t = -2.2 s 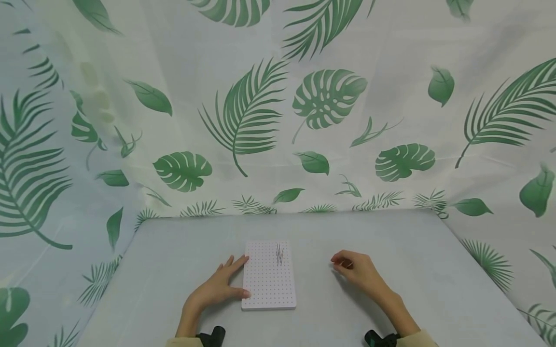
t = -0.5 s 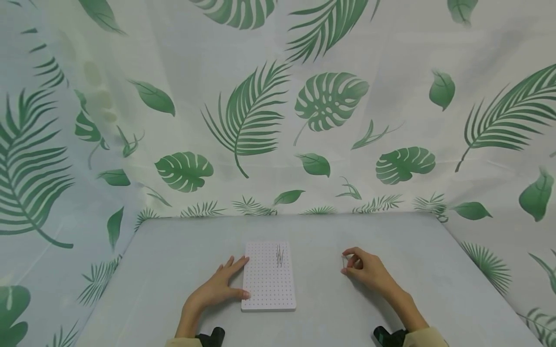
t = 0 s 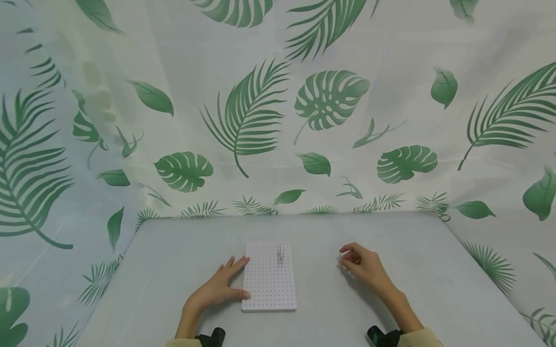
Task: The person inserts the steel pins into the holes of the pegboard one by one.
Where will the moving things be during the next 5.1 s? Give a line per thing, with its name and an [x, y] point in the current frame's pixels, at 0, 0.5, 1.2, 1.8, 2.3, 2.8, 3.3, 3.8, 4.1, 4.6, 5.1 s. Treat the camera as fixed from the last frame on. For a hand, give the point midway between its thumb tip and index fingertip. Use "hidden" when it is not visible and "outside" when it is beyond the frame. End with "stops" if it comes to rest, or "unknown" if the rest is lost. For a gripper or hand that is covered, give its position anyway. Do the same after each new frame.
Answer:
thin steel pin: [341, 260] [322, 258] [291, 255] [285, 256] stops
right hand: [349, 256] [330, 252] [302, 247] [295, 251] [291, 257] stops

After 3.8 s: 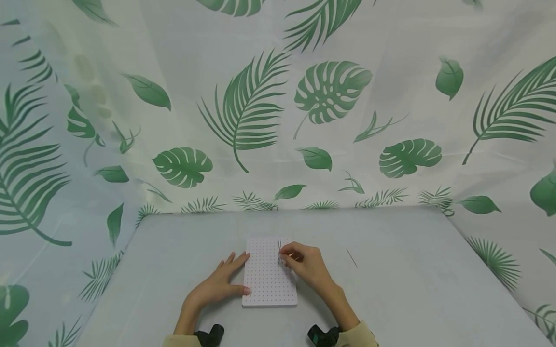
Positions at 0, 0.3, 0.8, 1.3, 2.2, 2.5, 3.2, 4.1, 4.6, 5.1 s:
right hand: [290, 255] [291, 255] [291, 254] [292, 253] [291, 256] [295, 256] [328, 246] [355, 248] [360, 255] [360, 255]

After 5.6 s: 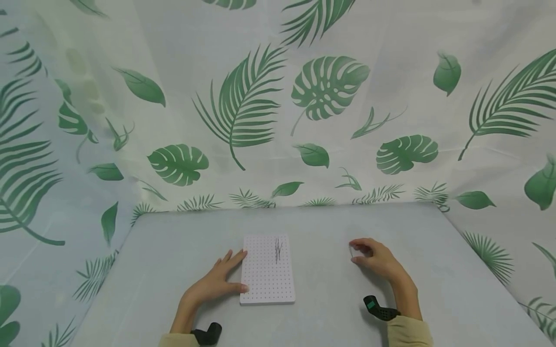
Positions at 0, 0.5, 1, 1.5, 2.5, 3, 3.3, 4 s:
thin steel pin: [351, 253] [355, 254] [350, 251] [341, 249] [321, 248] [309, 249] [302, 250] [287, 255]
right hand: [359, 252] [364, 249] [359, 247] [349, 245] [330, 245] [317, 247] [311, 246] [297, 250]

